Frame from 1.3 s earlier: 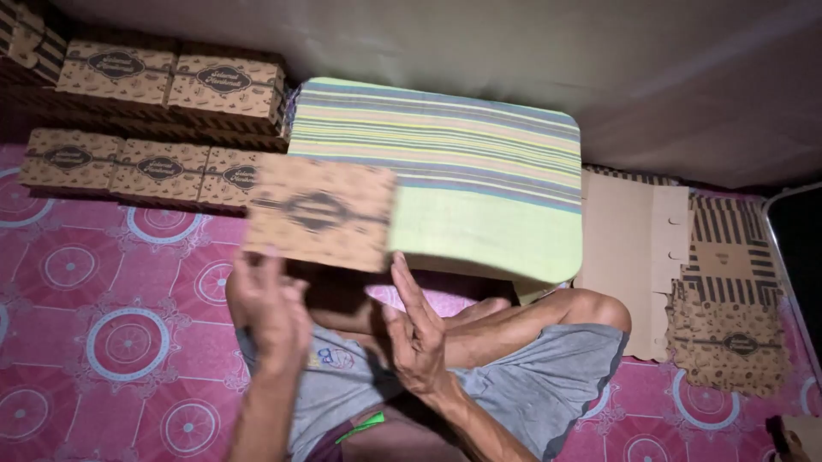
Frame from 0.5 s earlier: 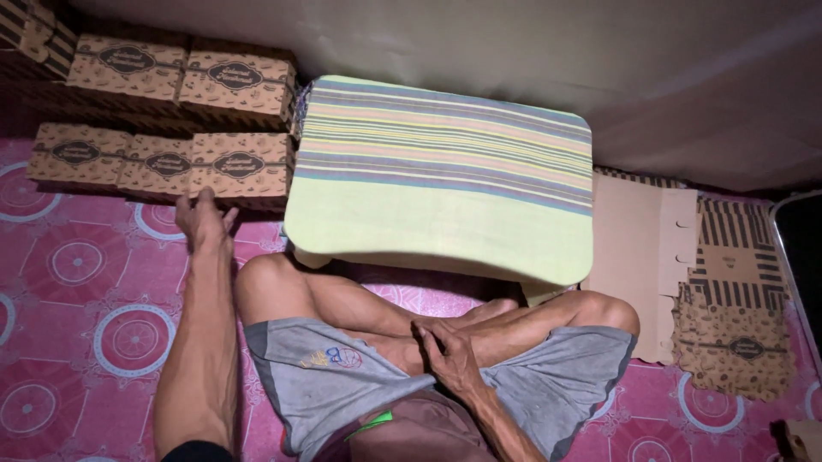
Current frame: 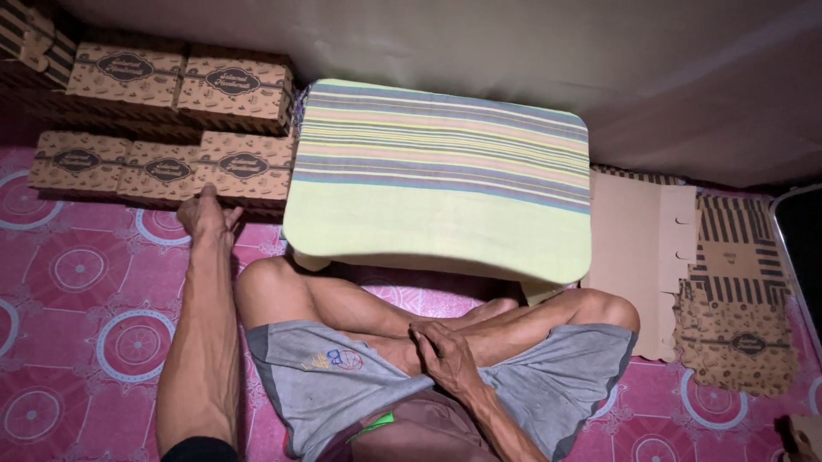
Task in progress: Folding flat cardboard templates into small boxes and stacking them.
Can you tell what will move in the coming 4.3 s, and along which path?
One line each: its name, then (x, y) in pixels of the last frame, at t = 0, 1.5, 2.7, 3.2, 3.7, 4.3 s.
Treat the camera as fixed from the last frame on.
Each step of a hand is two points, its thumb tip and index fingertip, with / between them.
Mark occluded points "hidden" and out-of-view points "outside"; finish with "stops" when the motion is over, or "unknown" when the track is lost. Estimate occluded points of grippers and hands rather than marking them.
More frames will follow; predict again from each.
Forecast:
die-cut cardboard box template: (637, 257) (634, 252) (719, 264) (647, 237) (553, 202) (432, 179)
left hand: (209, 190)/(210, 195) (347, 188)/(346, 178) (353, 196)/(353, 189) (351, 189)/(350, 189) (356, 201)/(348, 187) (331, 229)/(321, 226)
right hand: (418, 338)/(411, 328) (644, 339)/(666, 349) outside unknown

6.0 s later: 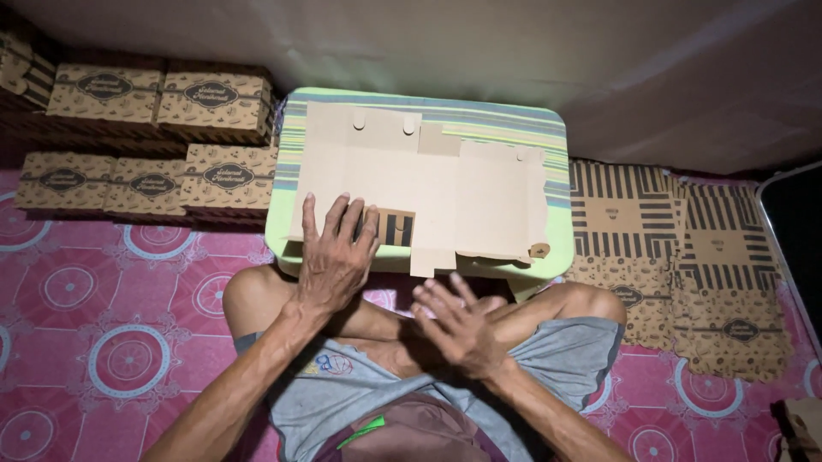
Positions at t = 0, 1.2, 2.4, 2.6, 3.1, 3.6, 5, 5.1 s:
die-cut cardboard box template: (421, 193) (420, 186) (419, 187) (426, 189) (420, 194) (420, 193) (416, 208) (414, 207)
left hand: (374, 239)/(370, 209) (401, 239)/(391, 181) (335, 227)/(322, 179) (319, 225)/(306, 178) (337, 160)/(323, 106) (383, 147)/(390, 99) (388, 191)/(374, 160) (381, 189)/(368, 160)
right hand: (420, 320)/(411, 304) (404, 302)/(408, 242) (470, 296)/(471, 248) (483, 299)/(487, 249) (510, 198)/(525, 152) (478, 171)/(471, 127) (470, 204)/(459, 169) (472, 205)/(460, 170)

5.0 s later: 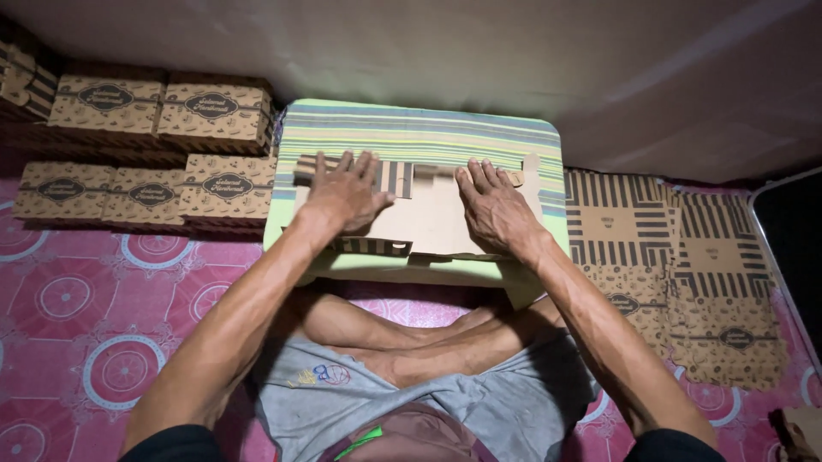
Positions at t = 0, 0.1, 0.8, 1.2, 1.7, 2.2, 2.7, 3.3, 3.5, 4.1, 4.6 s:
die-cut cardboard box template: (416, 212) (414, 211) (417, 212) (422, 213) (423, 216) (421, 215) (423, 215) (418, 217) (421, 216) (415, 227) (409, 229)
left hand: (389, 194)/(376, 164) (382, 193)/(369, 164) (405, 198)/(386, 159) (430, 205)/(419, 156) (432, 221)/(427, 175) (439, 219)/(431, 170) (460, 219)/(454, 171) (466, 215)/(460, 171) (460, 219)/(458, 175) (451, 219)/(460, 179) (484, 238)/(485, 203)
right hand: (470, 208)/(459, 174) (471, 209)/(460, 175) (485, 209)/(476, 178) (493, 203)/(482, 182) (508, 179)/(511, 189) (508, 183)/(529, 154) (512, 189)/(519, 178) (482, 212)/(501, 181) (487, 209)/(504, 177) (525, 210)/(514, 200) (489, 240)/(499, 208)

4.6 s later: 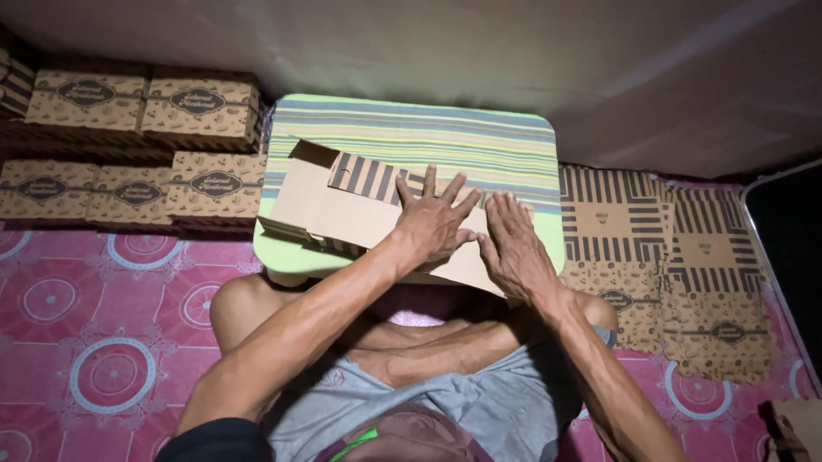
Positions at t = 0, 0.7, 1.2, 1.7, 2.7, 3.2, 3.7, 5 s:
left hand: (473, 231)/(474, 197) (456, 216)/(442, 179) (397, 195)/(387, 169) (393, 209)/(378, 170) (334, 171)/(324, 156) (308, 180)/(307, 170) (238, 182)/(253, 171) (272, 197)/(243, 183)
right hand: (478, 233)/(487, 201) (483, 236)/(492, 203) (449, 233)/(462, 189) (416, 215)/(430, 174) (410, 231)/(423, 181) (425, 226)/(436, 178) (498, 284)/(510, 242) (513, 287)/(507, 280)

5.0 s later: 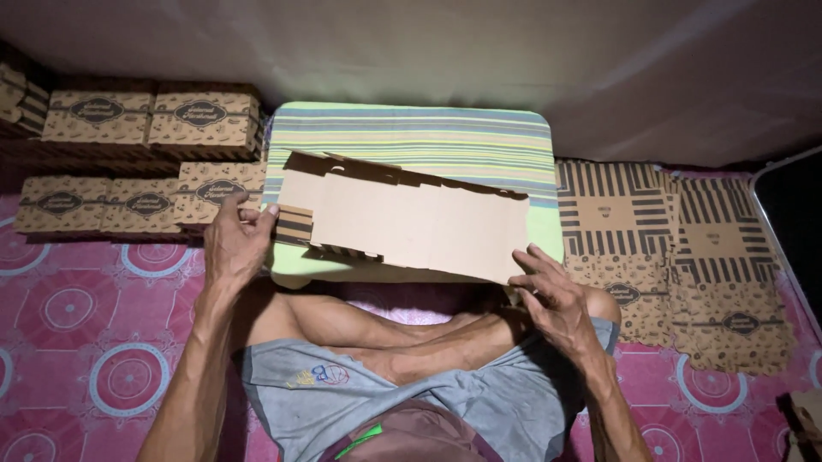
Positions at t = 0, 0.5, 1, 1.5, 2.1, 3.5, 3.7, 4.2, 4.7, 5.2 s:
die-cut cardboard box template: (401, 222) (406, 219) (409, 219) (411, 217) (416, 210) (383, 173) stops
left hand: (274, 208)/(246, 195) (288, 206)/(261, 187) (332, 219)/(302, 180) (294, 217)/(279, 202) (306, 250)/(321, 263) (385, 325)/(393, 322) (307, 304)/(320, 297) (324, 197)/(312, 198) (357, 213)/(338, 230) (367, 224)/(355, 238)
right hand: (517, 287)/(510, 281) (522, 277)/(517, 269) (512, 276)/(505, 268) (524, 268)/(547, 245) (526, 203)/(542, 186) (458, 228)/(459, 211) (453, 235)/(460, 214) (419, 263)/(445, 239) (467, 227)/(474, 216) (456, 252)/(478, 234)

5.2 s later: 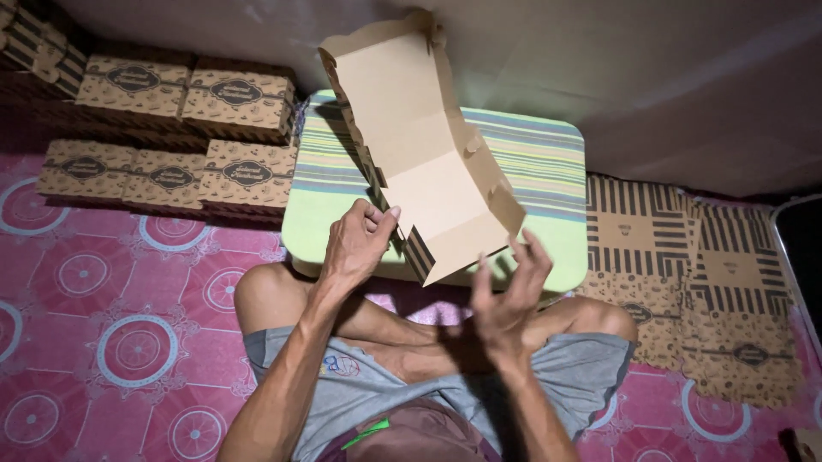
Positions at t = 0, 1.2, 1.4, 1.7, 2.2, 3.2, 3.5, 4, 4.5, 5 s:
left hand: (396, 213)/(381, 226) (378, 238)/(370, 233) (382, 237)/(369, 229) (386, 238)/(371, 228) (388, 235)/(376, 224) (399, 232)/(389, 230) (400, 234)/(395, 242) (392, 234)/(395, 242) (399, 237)/(404, 246) (398, 238)/(402, 248)
right hand: (481, 251)/(506, 235) (408, 221)/(398, 215) (401, 224)/(400, 215) (404, 227)/(402, 214) (404, 226)/(406, 207) (404, 229)/(411, 215) (417, 246)/(420, 240) (408, 250)/(412, 247) (411, 252)/(415, 247) (407, 234)/(417, 238)

